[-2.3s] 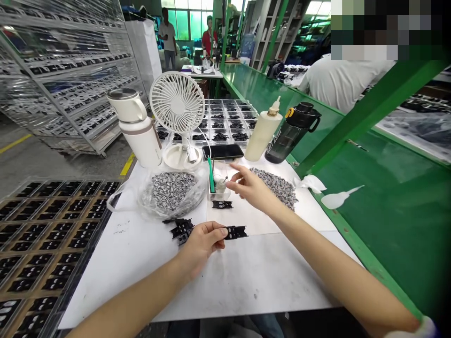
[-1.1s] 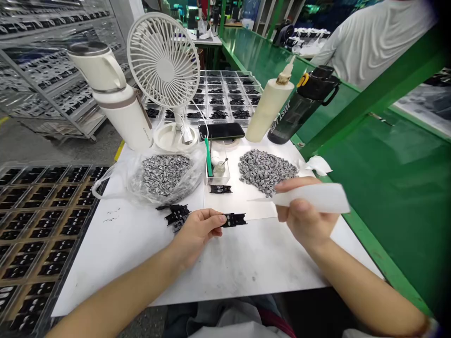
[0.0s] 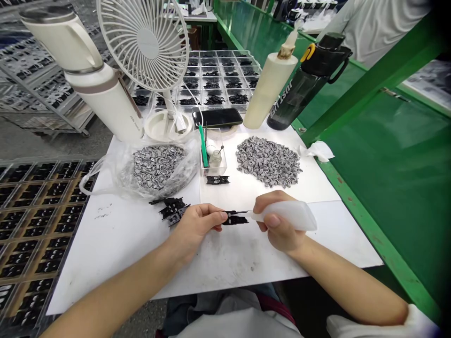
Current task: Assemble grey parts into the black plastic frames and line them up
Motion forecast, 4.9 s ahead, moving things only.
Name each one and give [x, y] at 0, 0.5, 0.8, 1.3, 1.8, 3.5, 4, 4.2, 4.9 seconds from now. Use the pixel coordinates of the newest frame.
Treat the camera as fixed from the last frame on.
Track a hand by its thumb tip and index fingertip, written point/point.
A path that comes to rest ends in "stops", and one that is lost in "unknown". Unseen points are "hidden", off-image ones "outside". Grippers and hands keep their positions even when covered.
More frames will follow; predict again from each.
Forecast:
small translucent glue squeeze bottle: [288, 216] [288, 217] [288, 218] [287, 218] [350, 213] [347, 164] stops
thin metal pick tool: [220, 151] [220, 151] [220, 151] [220, 151] [220, 151] [220, 151] [217, 145] [216, 143] [249, 190]
right hand: [266, 215]/[254, 213] [264, 216]/[254, 216] [264, 216]/[254, 218] [260, 213]/[253, 217] [321, 209]/[288, 194] unknown

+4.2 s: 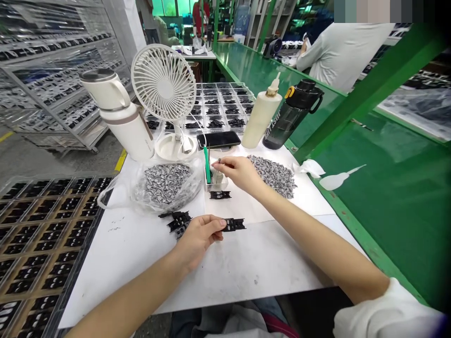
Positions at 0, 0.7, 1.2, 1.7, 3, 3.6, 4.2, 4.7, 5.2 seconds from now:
thin metal pick tool: [218, 163] [248, 204] [247, 204] [254, 197] [259, 186] [242, 205] [245, 205] [249, 211] [250, 210]
left hand: [226, 221]/[225, 226] [227, 222]/[226, 228] [227, 222]/[226, 228] [228, 223]/[227, 228] [216, 234]/[222, 224] [220, 224]/[223, 222] [214, 221]/[218, 221] [222, 230]/[227, 232] [224, 230]/[229, 229]
right hand: [218, 162]/[218, 168] [258, 188]/[252, 199] [257, 190]/[251, 200] [272, 173]/[265, 183] [269, 163]/[264, 173] [244, 193]/[239, 205] [254, 193]/[250, 205] [264, 183]/[262, 200] [260, 188]/[258, 204]

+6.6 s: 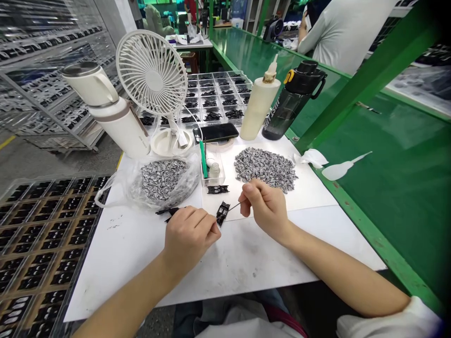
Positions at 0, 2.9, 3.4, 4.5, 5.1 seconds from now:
black plastic frame: [222, 213] [222, 213] [221, 212] [217, 197] [217, 197]
black plastic frame: hidden [182, 227] [187, 221] [193, 210] [214, 228]
thin metal pick tool: [239, 204] [227, 157] [212, 159] stops
left hand: [207, 219]/[210, 224] [147, 312]/[173, 303] [192, 221]/[185, 208] [203, 214]/[198, 204] [218, 215]/[224, 212]
right hand: [244, 184]/[242, 202] [232, 144]/[228, 153] [209, 217]/[226, 205] [244, 174]/[240, 173] [248, 173]/[246, 173]

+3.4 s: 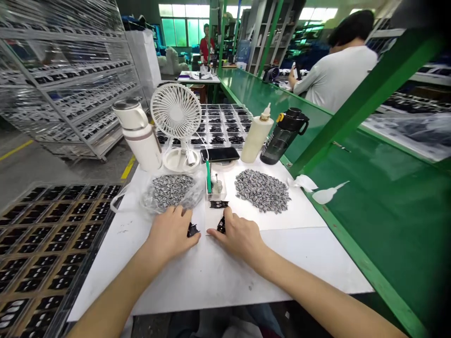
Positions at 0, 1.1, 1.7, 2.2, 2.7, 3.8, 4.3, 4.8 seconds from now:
black plastic frame: [222, 224] [219, 210] stops
black plastic frame: [192, 230] [199, 220] [216, 238] [210, 228] [208, 222] [223, 235] stops
small grey oval part: hidden hidden [249, 192] hidden hidden hidden [222, 232] [223, 237]
left hand: [197, 230]/[190, 218] [207, 223]/[203, 215] [220, 225]/[225, 223] [221, 227]/[214, 221] [209, 215]/[207, 206] [225, 248]/[225, 222] [225, 247]/[222, 224] [223, 246]/[215, 229]
right hand: [211, 228]/[227, 218] [244, 192]/[241, 191] [248, 191]/[246, 191] [223, 233]/[218, 234] [221, 251]/[216, 251] [226, 231]/[224, 231] [225, 231]/[224, 231] [226, 230]/[223, 226]

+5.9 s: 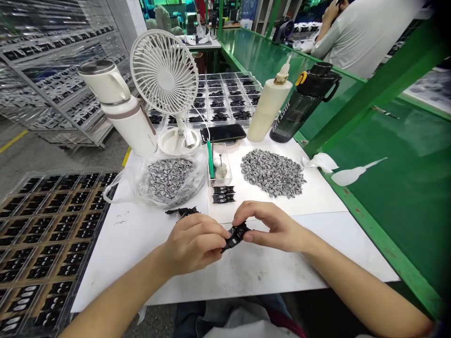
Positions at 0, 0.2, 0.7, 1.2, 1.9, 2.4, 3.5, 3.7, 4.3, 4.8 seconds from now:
black plastic frame: [235, 236] [227, 225] [227, 218] [228, 218] [228, 220] stops
left hand: [221, 249]/[228, 249] [222, 228]/[216, 219] [222, 218]/[218, 213] [223, 220]/[220, 212] [223, 221]/[221, 214] [224, 223]/[222, 214] [223, 225]/[221, 217] [224, 228]/[218, 219] [222, 226]/[215, 222] [223, 228]/[217, 224]
right hand: [244, 236]/[235, 226] [239, 225]/[231, 217] [234, 222]/[228, 210] [236, 219]/[228, 212] [235, 224]/[230, 215] [236, 224]/[230, 214] [234, 224]/[228, 210] [233, 222]/[229, 208] [278, 206]/[270, 196] [338, 178]/[357, 161]

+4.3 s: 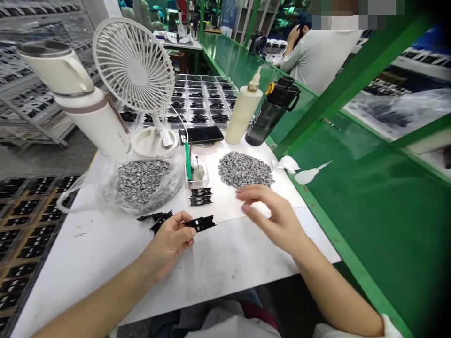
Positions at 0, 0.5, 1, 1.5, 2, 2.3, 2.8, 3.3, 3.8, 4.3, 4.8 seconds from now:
small translucent glue squeeze bottle: [307, 176] [307, 176] [246, 224] [239, 230] [239, 231] [240, 231] [240, 233] [238, 233] [239, 233] [307, 196] [306, 174]
right hand: [249, 206]/[243, 196] [300, 178]/[314, 163] [237, 224]/[228, 219] [225, 231]/[221, 230] [225, 230]/[221, 230] [224, 230]/[221, 231] [224, 232]/[222, 234] [223, 232]/[219, 235] [223, 230]/[221, 233] [282, 188]/[293, 176] [305, 181]/[297, 173]

